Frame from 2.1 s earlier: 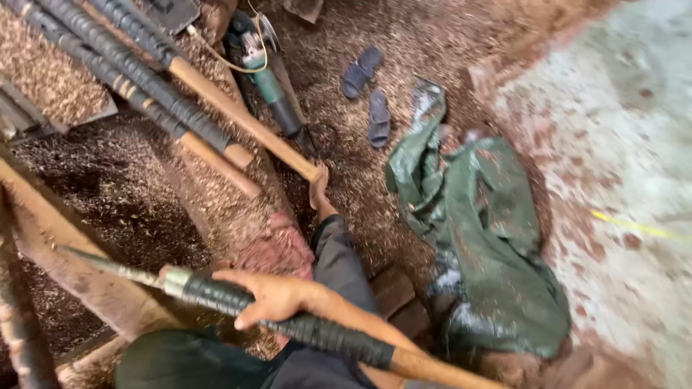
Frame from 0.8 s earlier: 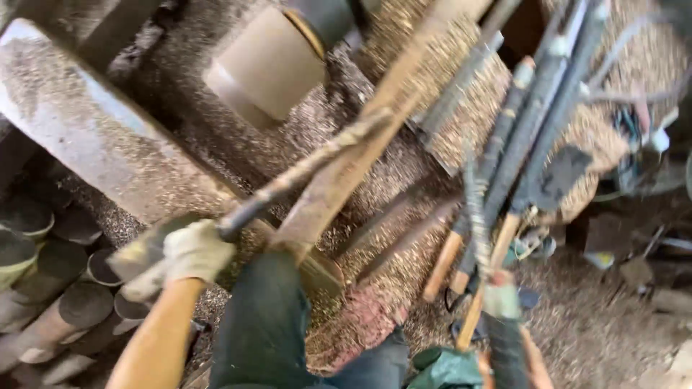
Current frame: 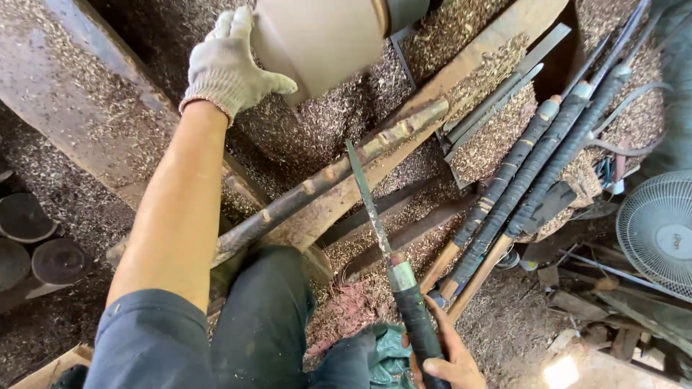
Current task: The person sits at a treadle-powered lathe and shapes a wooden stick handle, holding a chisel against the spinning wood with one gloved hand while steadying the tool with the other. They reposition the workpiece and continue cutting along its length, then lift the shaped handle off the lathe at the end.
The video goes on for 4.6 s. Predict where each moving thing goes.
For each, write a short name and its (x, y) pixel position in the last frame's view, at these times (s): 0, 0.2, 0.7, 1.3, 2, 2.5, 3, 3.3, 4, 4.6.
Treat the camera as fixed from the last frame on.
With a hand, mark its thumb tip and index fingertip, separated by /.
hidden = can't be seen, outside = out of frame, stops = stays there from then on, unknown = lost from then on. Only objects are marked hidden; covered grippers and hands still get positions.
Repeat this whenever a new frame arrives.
long turning chisel with black-wrapped handle: (408, 297) (407, 291) (391, 273) (358, 256) (357, 254) (365, 251) (379, 243) (385, 241) (363, 255) (371, 250)
left hand: (293, 86)/(240, 5) (287, 85)/(238, 1) (331, 169)/(362, 139) (311, 168)/(317, 148) (309, 176)/(307, 158) (311, 179)/(307, 159) (317, 179)/(309, 158) (320, 180)/(311, 160) (314, 185)/(309, 160) (314, 185)/(308, 162)
right hand: (430, 366)/(424, 298) (430, 353)/(425, 304) (406, 335)/(410, 280) (358, 322)/(378, 252) (362, 320)/(375, 252) (375, 314)/(385, 247) (398, 306)/(395, 236) (405, 303)/(401, 236) (372, 320)/(381, 251) (387, 315)/(389, 245)

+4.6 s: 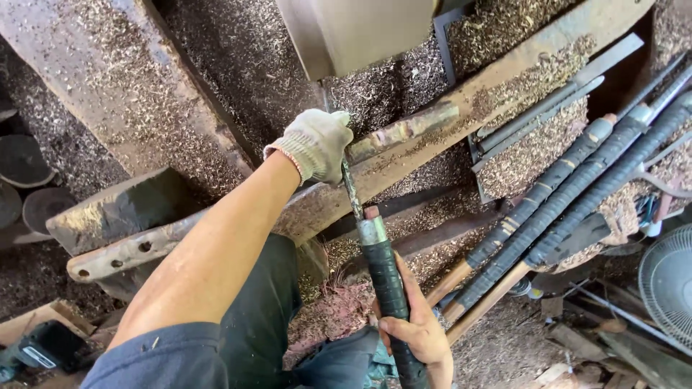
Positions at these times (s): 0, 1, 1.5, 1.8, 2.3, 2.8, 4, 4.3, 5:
long turning chisel with black-wrapped handle: (377, 255) (386, 253) (360, 238) (354, 238) (362, 235) (373, 232) (345, 235) (358, 236) (362, 236)
long tool rest bar with three holes: (299, 193) (266, 165) (238, 156) stops
left hand: (332, 177)/(329, 151) (307, 162)/(312, 145) (350, 128)/(356, 116) (348, 129)/(351, 120) (334, 137)/(337, 131) (319, 144)/(330, 132) (326, 127)/(333, 114) (323, 139)/(332, 129) (311, 145)/(323, 135)
right hand: (382, 325)/(395, 253) (391, 316)/(409, 248) (344, 304)/(380, 239) (339, 304)/(377, 244) (360, 304)/(384, 235) (380, 301)/(392, 230) (337, 303)/(365, 238) (356, 306)/(376, 239) (368, 305)/(381, 233)

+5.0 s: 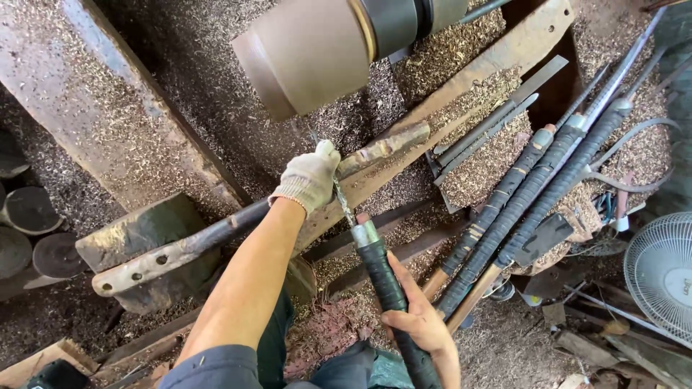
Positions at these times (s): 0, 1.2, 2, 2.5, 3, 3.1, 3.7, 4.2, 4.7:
long turning chisel with black-wrapped handle: (372, 257) (350, 258) (378, 258) (358, 259) (349, 261) (353, 262) (374, 257) (385, 258) (367, 262)
right hand: (385, 321)/(388, 253) (357, 324)/(370, 259) (394, 322)/(395, 253) (364, 325)/(375, 259) (347, 328)/(368, 264) (352, 328)/(371, 264) (391, 321)/(392, 257) (404, 319)/(401, 254) (372, 328)/(384, 260)

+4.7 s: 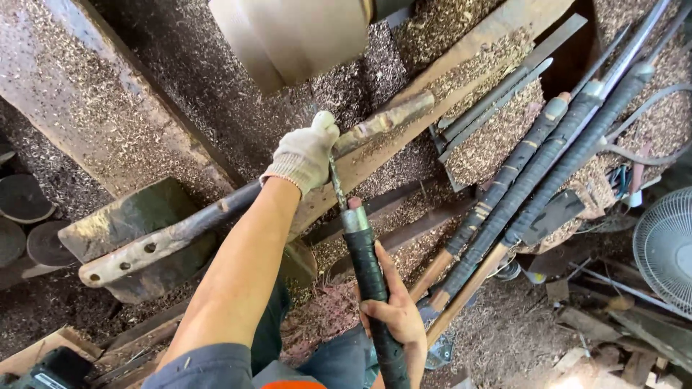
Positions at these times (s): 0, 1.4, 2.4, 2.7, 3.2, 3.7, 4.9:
long turning chisel with black-wrapped handle: (361, 246) (384, 240) (357, 251) (361, 249) (379, 242) (396, 235) (378, 247)
left hand: (311, 162)/(323, 144) (315, 167)/(323, 152) (317, 166)/(326, 142) (321, 163)/(328, 144) (327, 169)/(330, 147) stops
right hand: (365, 312)/(378, 245) (405, 298)/(401, 234) (359, 319)/(378, 251) (366, 316)/(381, 249) (393, 307)/(394, 240) (417, 296)/(412, 233) (389, 314)/(397, 246)

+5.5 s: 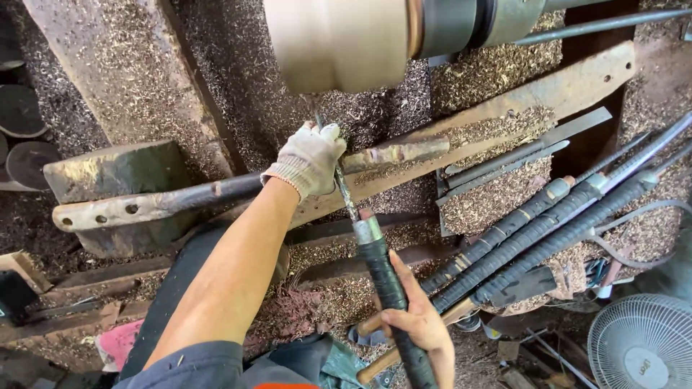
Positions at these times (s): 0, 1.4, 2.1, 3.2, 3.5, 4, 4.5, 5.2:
long turning chisel with black-wrapped handle: (374, 254) (366, 250) (342, 256) (355, 253) (342, 253) (316, 254) (335, 255) (373, 244)
left hand: (325, 177)/(331, 159) (323, 158)/(325, 140) (327, 153)/(332, 134) (325, 148)/(334, 131) (329, 149)/(336, 129) (324, 152)/(336, 129) (327, 152)/(336, 129) (330, 157)/(330, 141)
right hand: (383, 317)/(392, 252) (372, 324)/(383, 245) (326, 326)/(357, 263) (350, 324)/(370, 260) (329, 326)/(355, 264) (291, 323)/(329, 266) (318, 324)/(345, 264) (380, 313)/(386, 252)

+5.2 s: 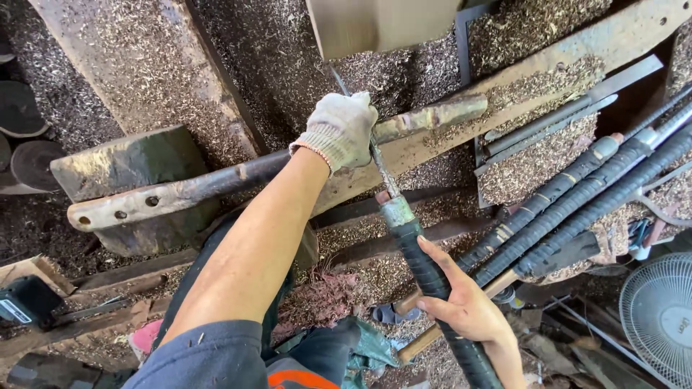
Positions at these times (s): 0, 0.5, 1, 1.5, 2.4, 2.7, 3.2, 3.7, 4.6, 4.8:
long turning chisel with black-wrapped handle: (407, 236) (382, 243) (353, 240) (407, 307) (399, 261) (414, 235) (424, 207) (434, 204) (415, 210) (408, 211)
long tool rest bar with three holes: (272, 164) (272, 164) (272, 164) (272, 164) (281, 140) (262, 125) (247, 132) stops
left hand: (358, 149)/(355, 132) (358, 146)/(362, 127) (353, 145)/(364, 126) (352, 36)/outside (263, 167)/(266, 128) (330, 127)/(358, 99) (366, 102)/(373, 90) (364, 110)/(372, 98) (371, 102)/(377, 93) (369, 102)/(377, 93)
right hand: (420, 306)/(421, 244) (377, 316)/(393, 252) (335, 311)/(366, 251) (376, 370)/(413, 315) (392, 333)/(415, 272) (408, 302)/(434, 243) (434, 280)/(439, 198) (460, 279)/(449, 201) (426, 286)/(426, 220) (414, 287)/(417, 224)

